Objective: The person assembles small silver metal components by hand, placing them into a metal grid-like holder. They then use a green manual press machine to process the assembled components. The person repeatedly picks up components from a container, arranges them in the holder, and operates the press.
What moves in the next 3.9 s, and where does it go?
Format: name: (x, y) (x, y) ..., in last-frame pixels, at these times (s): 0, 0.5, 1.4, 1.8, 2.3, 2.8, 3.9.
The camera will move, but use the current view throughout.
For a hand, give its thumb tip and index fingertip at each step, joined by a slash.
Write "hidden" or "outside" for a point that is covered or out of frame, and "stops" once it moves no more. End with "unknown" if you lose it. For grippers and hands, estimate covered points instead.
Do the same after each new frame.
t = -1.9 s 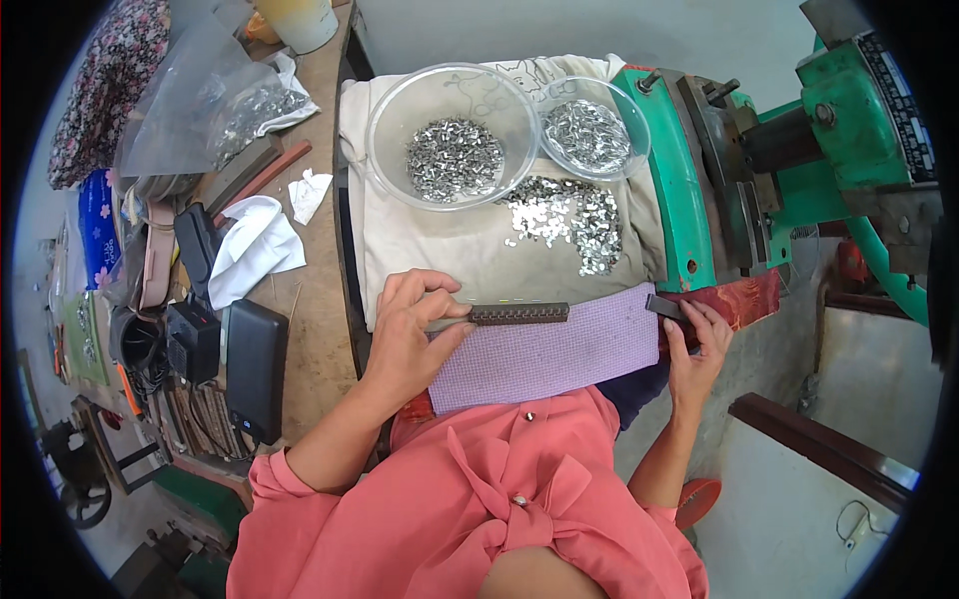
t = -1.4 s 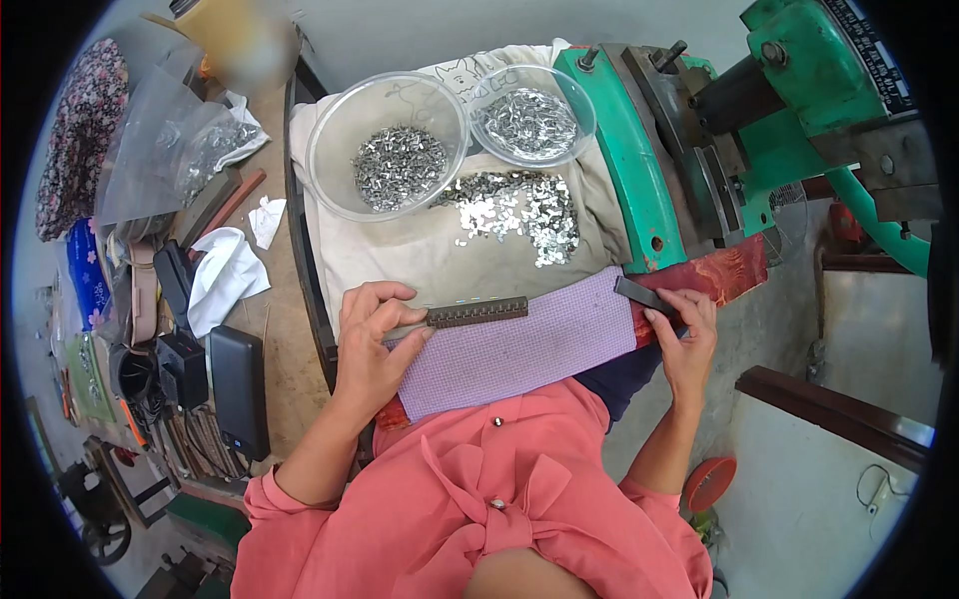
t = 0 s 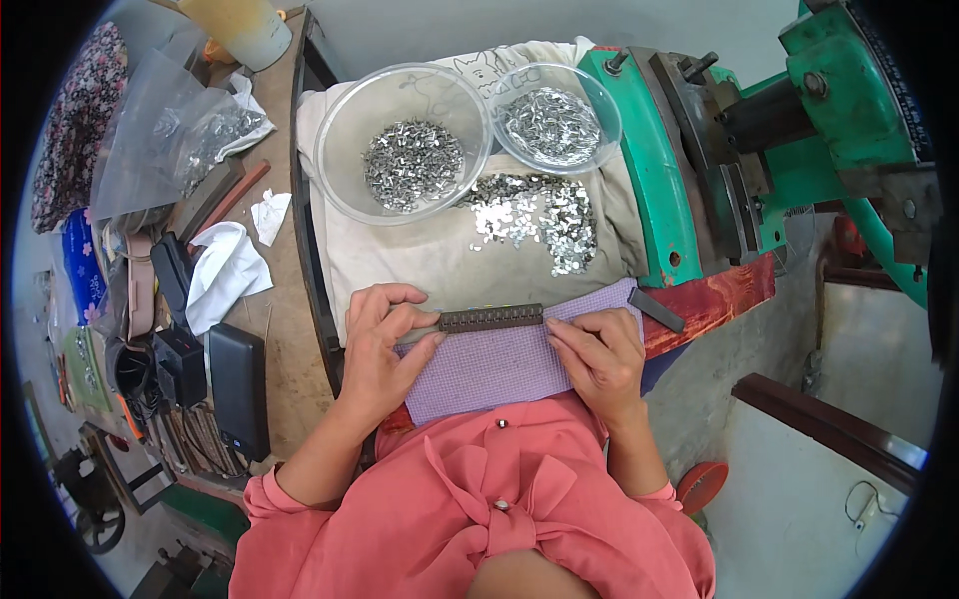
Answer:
left hand: (432, 343)/(426, 323) (434, 347)/(429, 326) (401, 384)/(387, 399) (443, 428)/(426, 431) (449, 357)/(425, 337) (443, 342)/(437, 318) (447, 359)/(435, 341)
right hand: (554, 341)/(555, 324) (549, 336)/(556, 306) (546, 332)/(551, 305) (546, 329)/(552, 304) (546, 329)/(551, 303) (545, 332)/(550, 305) (542, 308)/(543, 297)

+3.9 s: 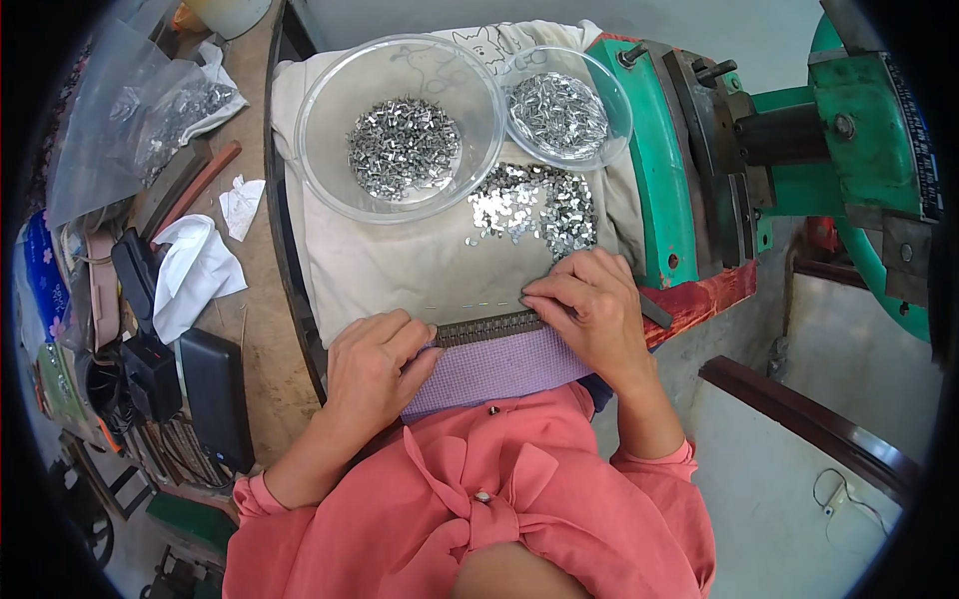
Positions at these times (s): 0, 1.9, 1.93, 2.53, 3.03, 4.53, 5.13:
dark metal grid holder: (487, 328) (488, 322) (487, 322) (475, 329) (470, 330) (634, 316) (743, 277)
flat dark metal cover bar: (652, 311) (648, 309) (648, 307) (504, 335) (478, 334) (683, 323) (775, 287)
left hand: (435, 355)/(423, 338) (431, 350)/(420, 332) (432, 350)/(420, 333) (418, 323)/(406, 329) (428, 333)/(410, 338) (574, 322)/(603, 298) (740, 239)/(742, 231)
right hand: (535, 303)/(537, 293) (643, 319)/(656, 296) (644, 320)/(657, 297) (525, 341)/(522, 316) (496, 343)/(490, 320) (658, 333)/(680, 314) (732, 308)/(751, 303)

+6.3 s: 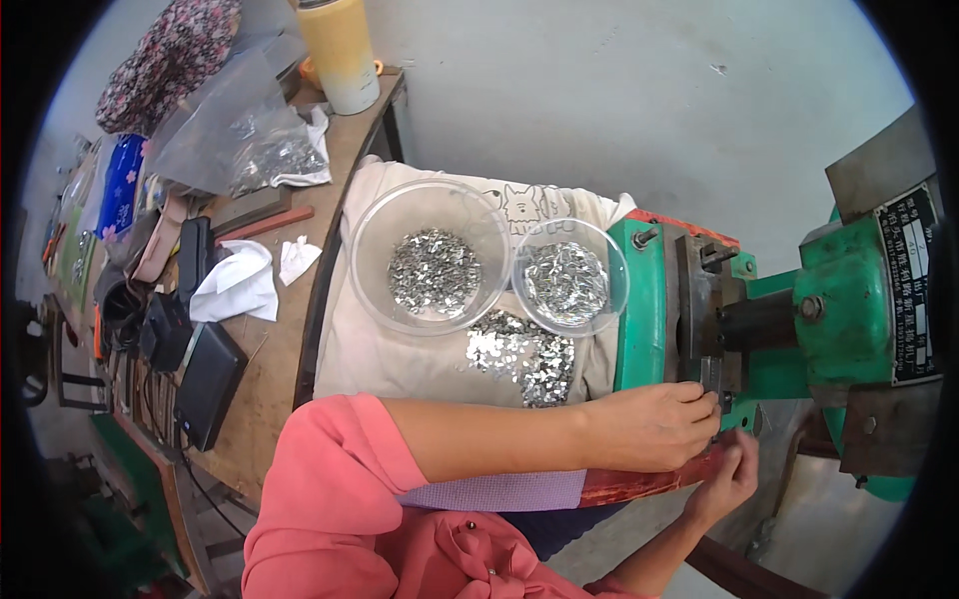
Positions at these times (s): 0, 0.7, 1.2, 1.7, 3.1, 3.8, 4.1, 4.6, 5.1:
dark metal grid holder: (716, 392) (707, 400) (697, 405) (692, 394) (701, 346) (704, 347) (704, 349) (705, 350) (692, 388)
flat dark metal cover bar: (718, 391) (710, 399) (702, 404) (696, 393) (705, 346) (707, 347) (708, 349) (709, 350) (697, 387)
left hand: (672, 443)/(700, 418) (670, 444)/(700, 422) (641, 439)/(692, 411) (654, 438)/(691, 343) (685, 372)/(699, 288) (684, 372)/(704, 287) (686, 372)/(705, 287) (688, 373)/(703, 287) (663, 420)/(692, 338)
right hand: (731, 446)/(730, 430) (731, 392)/(721, 385) (757, 421)/(756, 405) unknown

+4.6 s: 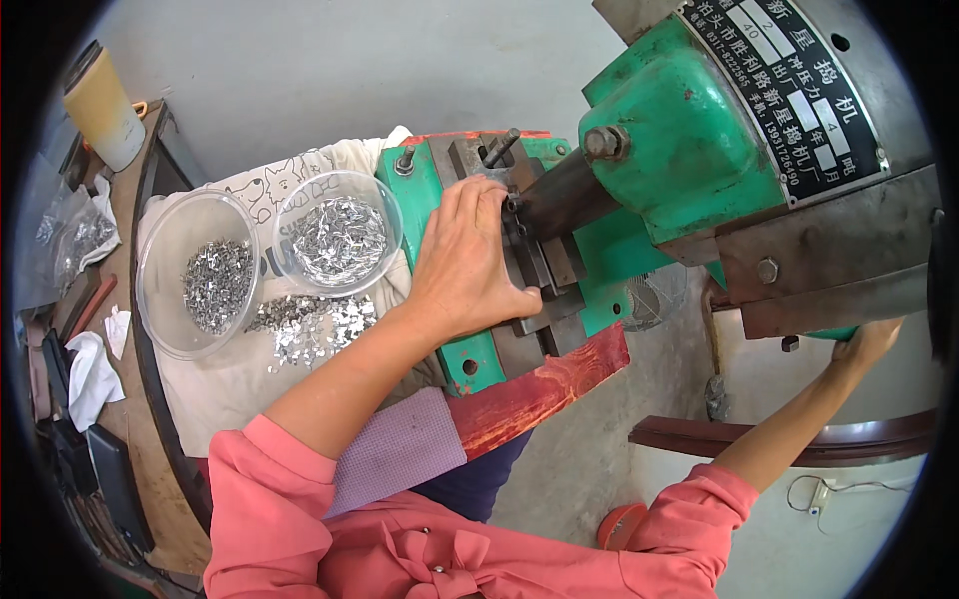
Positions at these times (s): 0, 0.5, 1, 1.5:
dark metal grid holder: (529, 255) (527, 300) (524, 306) (555, 312)
flat dark metal cover bar: (533, 253) (532, 297) (529, 303) (558, 310)
left hand: (522, 285)/(501, 190) (513, 344)/(502, 247) (512, 351)/(503, 254) (528, 361)/(548, 278)
right hand: (889, 293)/(890, 280) (896, 295)/(887, 280) (832, 327)/(841, 314) (628, 309)/(620, 292)

